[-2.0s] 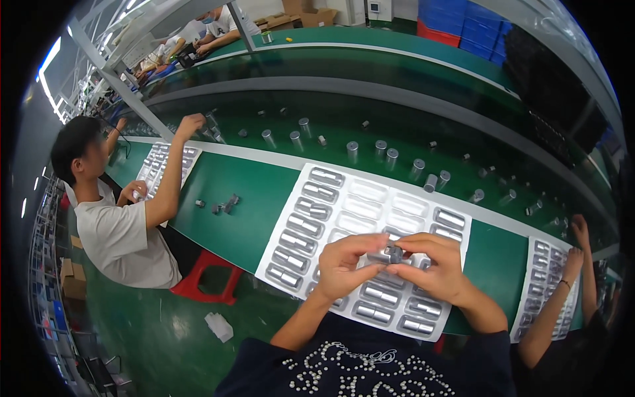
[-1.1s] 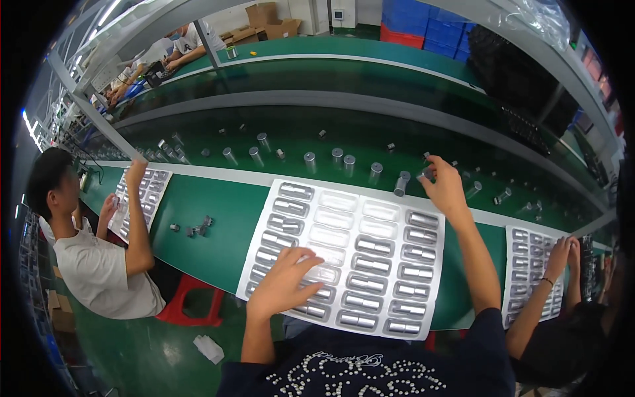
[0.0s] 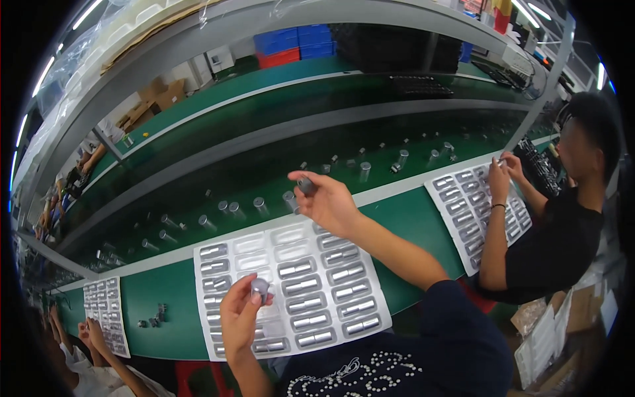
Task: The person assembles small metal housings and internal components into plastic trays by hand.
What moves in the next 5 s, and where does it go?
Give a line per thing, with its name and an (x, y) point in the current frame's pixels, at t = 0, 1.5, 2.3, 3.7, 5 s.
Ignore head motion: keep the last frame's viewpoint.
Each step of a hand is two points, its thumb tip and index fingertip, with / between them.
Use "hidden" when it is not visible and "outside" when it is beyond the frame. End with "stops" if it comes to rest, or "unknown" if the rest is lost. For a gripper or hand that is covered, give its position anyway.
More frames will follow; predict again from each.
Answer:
silver metal housing: (260, 289) (245, 290) (232, 295) (270, 206) (209, 239)
silver metal housing: hidden hidden hidden (227, 343) (228, 293)
dark gray internal component: (307, 186) (290, 268) (281, 273) hidden hidden
left hand: (259, 298)/(254, 275) (275, 275)/(285, 262) (292, 280)/(282, 266) (270, 336)/(266, 322) (257, 281)/(257, 260)
right hand: (310, 176)/(294, 178) (297, 280)/(288, 261) (292, 290)/(281, 276) (288, 202)/(285, 192) (295, 242)/(283, 226)

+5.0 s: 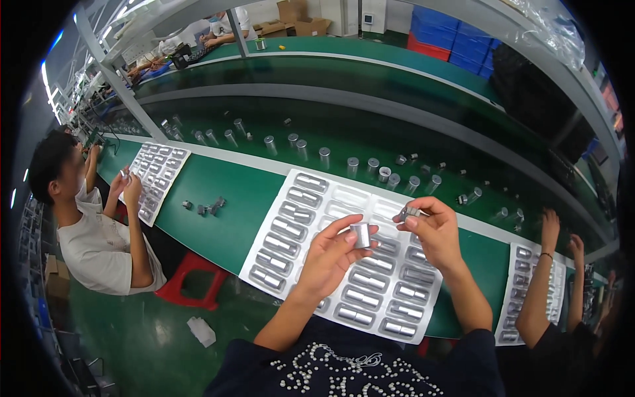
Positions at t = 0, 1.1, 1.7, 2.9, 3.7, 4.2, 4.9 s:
silver metal housing: (360, 235) (370, 242) (365, 246) (336, 163) stops
silver metal housing: hidden hidden hidden (314, 301) (360, 237) (366, 247) (363, 252)
dark gray internal component: (407, 213) (387, 246) (376, 245) hidden hidden hidden hidden
dark gray internal component: hidden hidden hidden (375, 144) (401, 216) (386, 234) (375, 244)
left hand: (352, 236)/(360, 217) (364, 251)/(366, 227) (378, 259)/(377, 234) (314, 306)/(314, 293) (354, 242)/(360, 217) (371, 262)/(365, 228) (368, 265)/(371, 241)
right hand: (407, 222)/(403, 202) (382, 261)/(394, 244) (375, 264)/(378, 245) (378, 152)/(371, 144) (407, 220)/(402, 195) (398, 228)/(394, 221) (380, 270)/(378, 242)

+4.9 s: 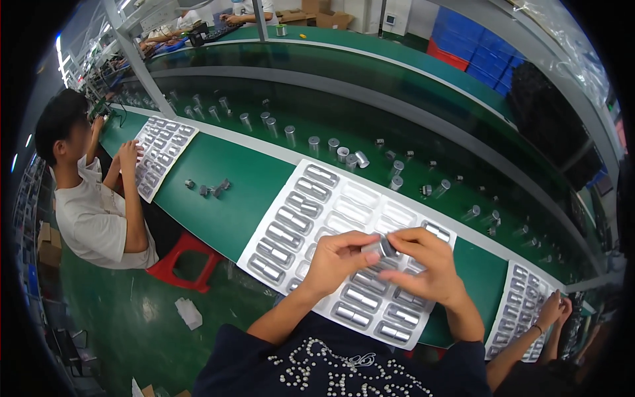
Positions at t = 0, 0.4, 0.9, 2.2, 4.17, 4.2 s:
silver metal housing: (374, 252) (370, 240) (451, 201) (409, 189) stops
silver metal housing: hidden hidden hidden (349, 247) (348, 269) (350, 271)
dark gray internal component: (387, 246) (376, 234) hidden hidden hidden hidden
dark gray internal component: hidden hidden hidden (393, 236) (361, 252) (362, 254)
left hand: (376, 266)/(382, 242) (369, 245)/(370, 229) (325, 292)/(335, 276) (343, 246)/(360, 235) (347, 252)/(349, 261) (349, 253)/(352, 263)
right hand: (388, 273)/(390, 244) (375, 254)/(380, 226) (448, 198)/(454, 192) (399, 241)/(396, 222) (348, 274)/(357, 246) (348, 273)/(358, 244)

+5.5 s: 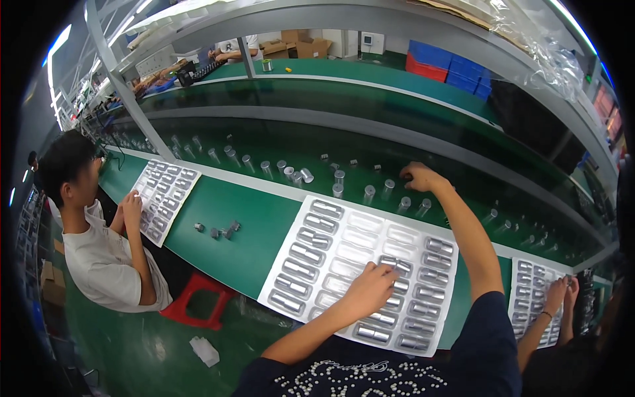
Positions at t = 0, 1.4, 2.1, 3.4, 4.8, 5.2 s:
silver metal housing: (385, 280) (387, 257) (387, 258) (392, 199) stops
silver metal housing: hidden hidden hidden (382, 291) (371, 271) (371, 264)
dark gray internal component: (407, 177) (405, 254) (393, 256) hidden hidden hidden
dark gray internal component: hidden hidden hidden (407, 160) (379, 271) hidden
left hand: (391, 291)/(397, 276) (373, 271)/(367, 245) (377, 271)/(372, 252) (383, 297)/(390, 284) (362, 248)/(374, 268) (364, 251)/(378, 268)
right hand: (408, 187)/(403, 177) (401, 269)/(406, 248) (384, 283)/(395, 247) (404, 164)/(404, 158) (384, 282)/(384, 269) (372, 272)/(373, 251)

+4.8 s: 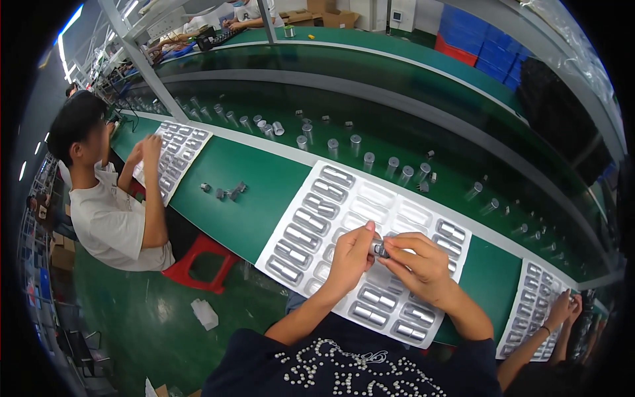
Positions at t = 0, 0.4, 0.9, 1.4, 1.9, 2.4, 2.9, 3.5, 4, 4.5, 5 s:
silver metal housing: (395, 242) (395, 242) (395, 242) (395, 242) (393, 244) (390, 221) (402, 228) (402, 233) (407, 238) (428, 181) (410, 175)
dark gray internal component: hidden hidden hidden hidden (414, 152) (436, 193) (417, 235) (409, 239) hidden hidden hidden
left hand: (369, 222)/(379, 245) (372, 226)/(384, 246) (371, 222)/(383, 243) (385, 295)/(382, 286) (388, 251)/(399, 233) (374, 218)/(384, 214) (380, 229)/(386, 225) (388, 236)/(393, 234) (392, 236)/(400, 236) (415, 279)/(424, 255) (406, 254)/(411, 236)
right hand: (387, 262)/(389, 248) (377, 249)/(380, 227) (385, 255)/(384, 232) (433, 159)/(436, 146) (415, 156)/(413, 151) (451, 186)/(434, 184) (414, 246)/(421, 226) (407, 252)/(413, 237) (413, 251)/(411, 234) (424, 190)/(431, 180) (386, 157)/(386, 146)

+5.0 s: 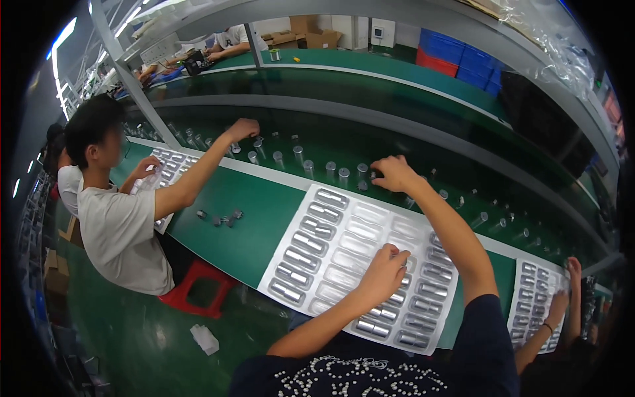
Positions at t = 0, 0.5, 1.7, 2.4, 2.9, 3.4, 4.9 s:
silver metal housing: (406, 262) (386, 243) (386, 248) (388, 255) (390, 259) (399, 262) hidden
dark gray internal component: (374, 174) (423, 191) (415, 242) (413, 251) (400, 258) (407, 258) hidden
left hand: (403, 268)/(407, 250) (381, 241)/(388, 231) (384, 261)/(384, 233) (387, 270)/(385, 250) (388, 271)/(388, 255) (397, 277)/(394, 257) (406, 289)/(407, 279)
right hand: (378, 177)/(377, 166) (430, 184)/(418, 178) (416, 253)/(414, 227) (421, 243)/(410, 242) (406, 253)/(398, 249) (406, 247)/(413, 258) (400, 174)/(403, 168)

